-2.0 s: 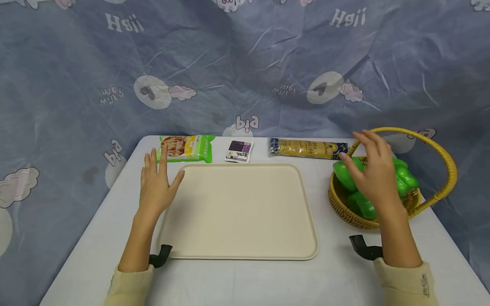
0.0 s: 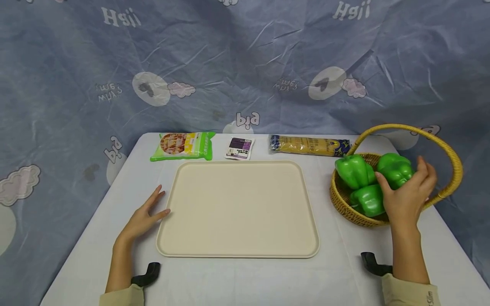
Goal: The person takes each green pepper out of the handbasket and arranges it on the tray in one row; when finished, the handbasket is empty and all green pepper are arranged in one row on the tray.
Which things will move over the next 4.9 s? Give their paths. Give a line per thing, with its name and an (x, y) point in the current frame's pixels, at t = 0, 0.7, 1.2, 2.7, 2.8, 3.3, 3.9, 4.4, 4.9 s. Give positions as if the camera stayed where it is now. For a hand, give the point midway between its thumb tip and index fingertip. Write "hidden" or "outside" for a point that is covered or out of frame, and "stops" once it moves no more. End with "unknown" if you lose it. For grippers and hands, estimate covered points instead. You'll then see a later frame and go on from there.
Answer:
green bell pepper: (396, 172) (392, 170) (393, 171) (388, 171) (387, 172) (381, 171) (373, 172) (364, 172) (346, 168)
right hand: (405, 166) (400, 168) (398, 169) (397, 173) (395, 174) (392, 171) (384, 169) (373, 168) (356, 165)

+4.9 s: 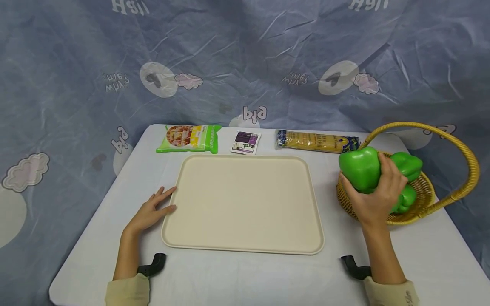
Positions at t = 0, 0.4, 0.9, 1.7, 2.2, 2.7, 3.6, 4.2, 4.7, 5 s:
green bell pepper: (361, 168) (341, 165) (332, 164) (299, 160) (279, 161) (243, 148) (194, 158) (187, 164) (180, 165) (181, 165)
right hand: (367, 164) (349, 165) (342, 167) (307, 162) (287, 162) (249, 149) (202, 158) (193, 163) (187, 163) (187, 163)

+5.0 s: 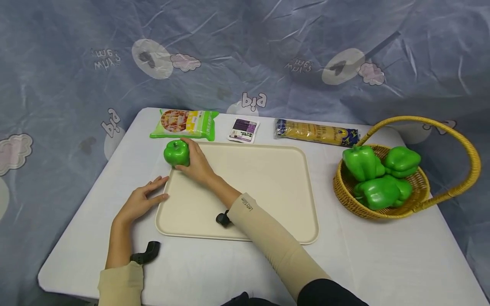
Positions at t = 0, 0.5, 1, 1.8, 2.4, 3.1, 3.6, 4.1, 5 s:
green bell pepper: (363, 162) (363, 162) (363, 162) (363, 162) (363, 162) (357, 158) (358, 157) (357, 155) (253, 127)
right hand: (183, 152) (184, 152) (197, 143) (312, 139) (372, 148) (363, 152) (364, 153) (361, 150) (256, 125)

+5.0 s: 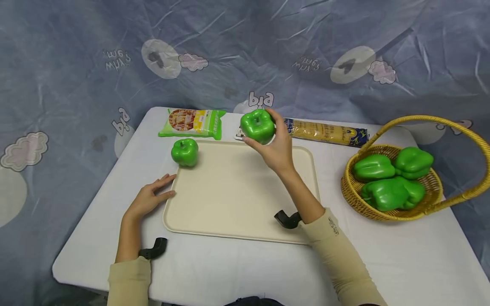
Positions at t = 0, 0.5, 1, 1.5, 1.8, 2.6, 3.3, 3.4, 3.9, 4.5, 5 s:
green bell pepper: (258, 126) (225, 138) (213, 149) stops
right hand: (261, 123) (229, 136) (217, 148) (217, 148) (217, 149) (214, 147) (230, 148) (235, 147) (310, 153) (384, 185) (380, 195)

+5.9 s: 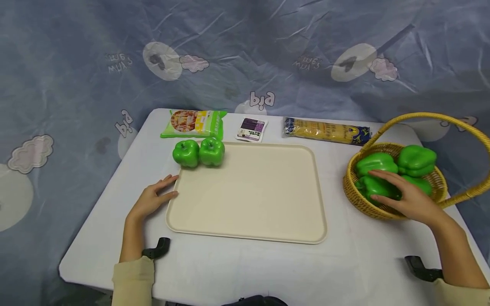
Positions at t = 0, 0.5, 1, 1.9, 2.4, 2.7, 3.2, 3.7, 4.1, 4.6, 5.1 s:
green bell pepper: (377, 189) (375, 188) (375, 188) (380, 172) (338, 154) (302, 144) (252, 150) (236, 157) (235, 156) stops
right hand: (376, 186) (373, 187) (374, 188) (393, 176) (352, 156) (314, 146) (262, 150) (245, 155) (244, 153) stops

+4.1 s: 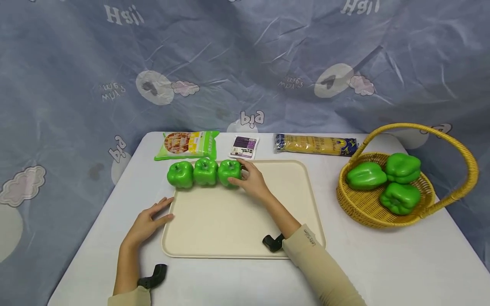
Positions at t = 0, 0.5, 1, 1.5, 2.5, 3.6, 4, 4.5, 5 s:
right hand: (238, 168) (236, 168) (235, 168) (234, 169) (279, 163) (375, 170) (373, 165) (369, 175) (366, 173)

